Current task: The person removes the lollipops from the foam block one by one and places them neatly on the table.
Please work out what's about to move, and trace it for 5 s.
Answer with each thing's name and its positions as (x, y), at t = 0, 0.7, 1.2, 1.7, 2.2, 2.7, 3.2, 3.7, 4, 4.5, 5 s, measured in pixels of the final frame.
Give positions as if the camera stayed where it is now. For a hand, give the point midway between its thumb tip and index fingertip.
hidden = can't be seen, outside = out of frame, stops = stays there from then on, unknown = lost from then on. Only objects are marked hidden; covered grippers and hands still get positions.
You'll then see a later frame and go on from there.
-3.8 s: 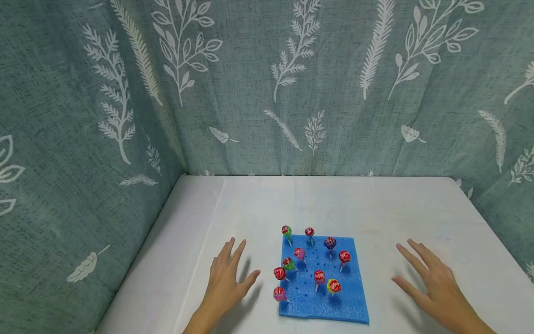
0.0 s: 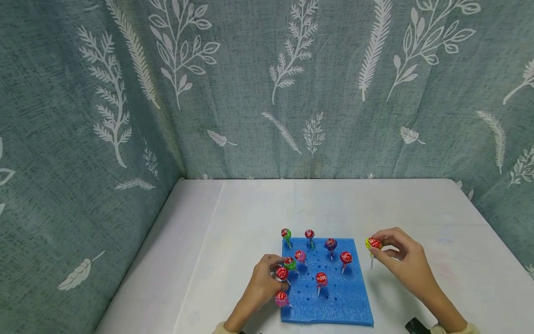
yellow lollipop: (373, 245) (373, 237) (368, 232) (365, 230) (363, 229) stops
right hand: (364, 243) (363, 233) (359, 229) (356, 225) (354, 225) (352, 225) (351, 226) (352, 225) (355, 223) (355, 227) (352, 234)

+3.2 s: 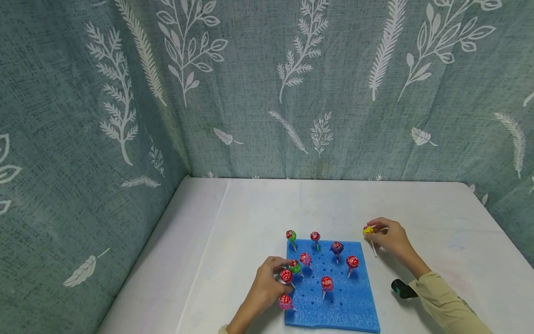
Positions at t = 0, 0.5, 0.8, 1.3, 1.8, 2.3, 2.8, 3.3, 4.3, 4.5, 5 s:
right hand: (359, 229) (359, 228) (362, 226) (362, 230) (360, 238) (355, 246) (348, 256) (343, 259) (339, 262) (340, 263) (345, 256)

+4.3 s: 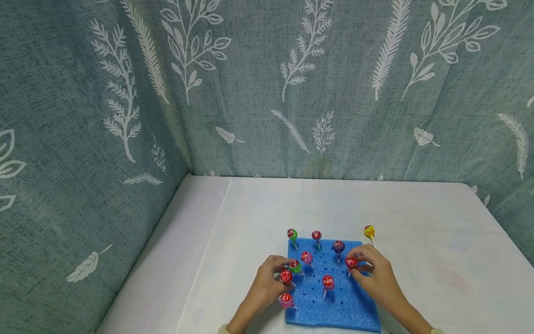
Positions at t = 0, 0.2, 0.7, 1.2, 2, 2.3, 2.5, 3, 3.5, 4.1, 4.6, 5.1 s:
red lollipop: (351, 263) (352, 263) (357, 257) (361, 252) (372, 245) (377, 243) (379, 243) (385, 239) (387, 236) (390, 233) stops
right hand: (340, 261) (341, 262) (346, 255) (351, 252) (361, 245) (366, 243) (368, 242) (374, 238) (377, 235) (379, 231) (381, 230) (378, 227)

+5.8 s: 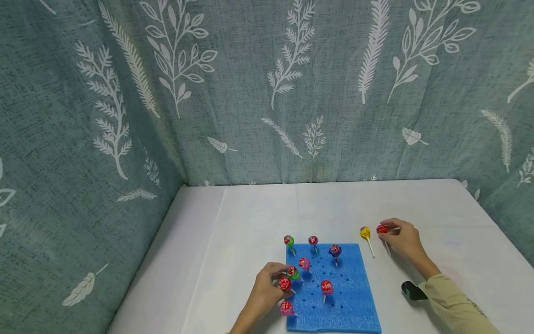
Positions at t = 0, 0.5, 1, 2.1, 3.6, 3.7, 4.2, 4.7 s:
right hand: (373, 227) (372, 225) (372, 223) (354, 236) (332, 246) (330, 246) (326, 249) (325, 251)

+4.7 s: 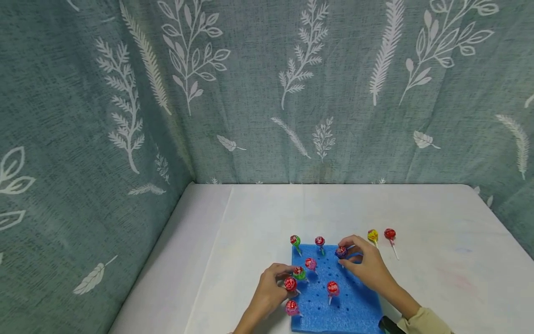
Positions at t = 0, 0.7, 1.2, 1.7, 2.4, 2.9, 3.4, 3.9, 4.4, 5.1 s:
purple lollipop: (341, 251) (343, 251) (348, 245) (356, 241) (367, 239) (377, 237) (384, 235) (388, 234) (392, 233) (401, 231)
right hand: (332, 252) (334, 250) (339, 244) (346, 241) (358, 239) (367, 237) (374, 235) (378, 234) (383, 233) (391, 229)

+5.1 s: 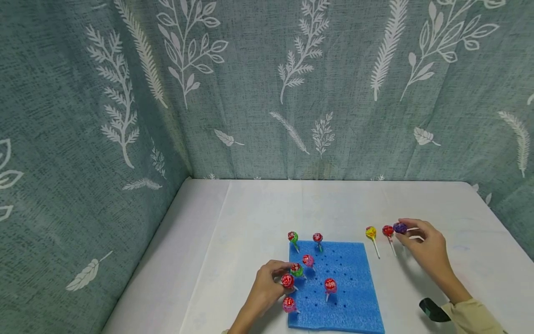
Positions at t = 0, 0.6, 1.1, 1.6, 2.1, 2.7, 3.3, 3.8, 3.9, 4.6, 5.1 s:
right hand: (389, 227) (394, 225) (396, 226) (396, 228) (397, 227) (399, 225) (393, 226) (383, 229) (379, 230) (361, 230) (345, 231)

